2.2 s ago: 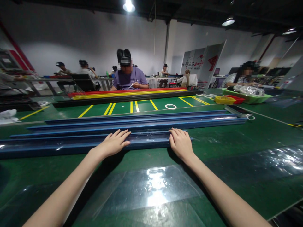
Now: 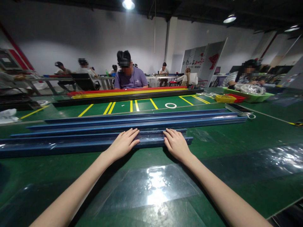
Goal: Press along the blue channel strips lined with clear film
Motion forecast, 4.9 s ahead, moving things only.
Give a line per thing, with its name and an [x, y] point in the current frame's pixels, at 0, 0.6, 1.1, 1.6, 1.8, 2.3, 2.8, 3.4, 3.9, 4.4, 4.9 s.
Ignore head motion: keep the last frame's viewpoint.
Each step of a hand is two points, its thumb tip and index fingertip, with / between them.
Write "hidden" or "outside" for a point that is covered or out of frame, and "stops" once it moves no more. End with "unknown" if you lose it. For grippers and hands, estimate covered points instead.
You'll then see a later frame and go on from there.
left hand: [139, 141]/[140, 131] [126, 140]/[127, 132] [140, 139]/[141, 131] [134, 141]/[134, 132] [126, 141]/[129, 133] [139, 139]/[139, 130] [135, 141]/[135, 132] [134, 138]/[135, 131] [137, 141]/[137, 132] [150, 142]/[151, 139] [165, 146]/[165, 138]
right hand: [165, 138]/[163, 132] [171, 135]/[169, 130] [167, 137]/[165, 132] [167, 136]/[167, 131] [170, 134]/[169, 130] [166, 137]/[166, 131] [169, 136]/[167, 131] [169, 137]/[167, 131] [165, 138]/[165, 132] [186, 122]/[183, 121] [190, 125]/[191, 131]

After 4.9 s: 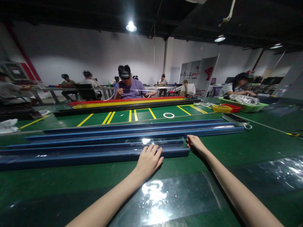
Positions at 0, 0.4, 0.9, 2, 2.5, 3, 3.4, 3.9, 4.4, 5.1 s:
left hand: [162, 157]/[162, 149] [160, 156]/[163, 149] [158, 153]/[158, 148] [157, 153]/[156, 151] stops
right hand: [187, 136]/[188, 141] [185, 140]/[187, 145] [184, 142]/[186, 146] [184, 145]/[186, 147] stops

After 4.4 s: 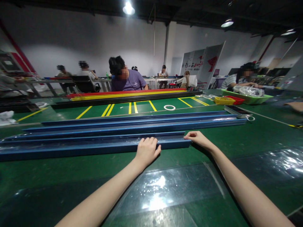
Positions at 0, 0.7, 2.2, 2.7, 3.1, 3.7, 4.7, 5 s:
left hand: [159, 145]/[156, 145] [159, 145]/[155, 143] [159, 146]/[155, 144] [143, 148]/[136, 144] [143, 148]/[136, 145] stops
right hand: [184, 138]/[186, 140] [184, 137]/[185, 140] [184, 137]/[186, 140] [185, 137]/[186, 140] [183, 124]/[184, 122] [150, 131]/[155, 136] [153, 137]/[155, 135] [153, 137]/[155, 135]

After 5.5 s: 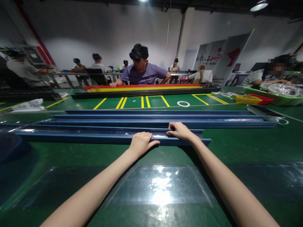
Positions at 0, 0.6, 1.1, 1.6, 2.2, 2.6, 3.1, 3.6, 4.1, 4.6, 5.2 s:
blue channel strip: [110, 140] [110, 140] [110, 140] [110, 140] [110, 140] [110, 140] [110, 140] [110, 140] [110, 140] [113, 140] [120, 139]
clear film strip: [111, 134] [111, 133] [111, 133] [111, 133] [111, 133] [111, 133] [112, 133] [112, 133] [113, 134] [114, 134] [121, 134]
left hand: [159, 142]/[149, 141] [159, 142]/[150, 140] [159, 142]/[151, 139] [159, 142]/[151, 140] [159, 142]/[152, 139] [159, 142]/[151, 140] [159, 142]/[151, 140] [159, 142]/[151, 139] [159, 142]/[152, 139] [153, 135]/[150, 138] [151, 134]/[149, 137]
right hand: [167, 132]/[170, 132] [167, 132]/[169, 131] [167, 132]/[168, 131] [167, 132]/[169, 131] [167, 132]/[169, 132] [167, 132]/[168, 131] [167, 132]/[168, 131] [167, 132]/[168, 131] [162, 131]/[163, 131] [163, 145]/[159, 128] [180, 144]/[171, 129]

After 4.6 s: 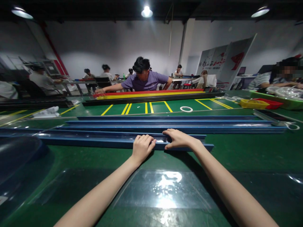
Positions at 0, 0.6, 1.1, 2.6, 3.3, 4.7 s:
blue channel strip: [118, 143] [125, 143] [131, 142] stops
clear film strip: [119, 137] [125, 138] [131, 137] stops
right hand: [165, 149]/[161, 132] [182, 149]/[173, 134] [199, 146]/[186, 132] [176, 137]/[178, 136] stops

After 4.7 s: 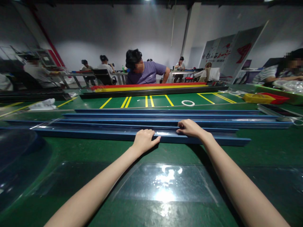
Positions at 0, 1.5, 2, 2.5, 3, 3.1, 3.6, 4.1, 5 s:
blue channel strip: [133, 136] [140, 136] stops
right hand: [177, 131]/[179, 130] [197, 133]/[198, 132] [186, 131]/[188, 132] [171, 131]/[172, 129] [172, 131]/[172, 129] [172, 131]/[172, 129] [172, 130]/[172, 129] [170, 129]/[171, 128] [169, 141]/[167, 138]

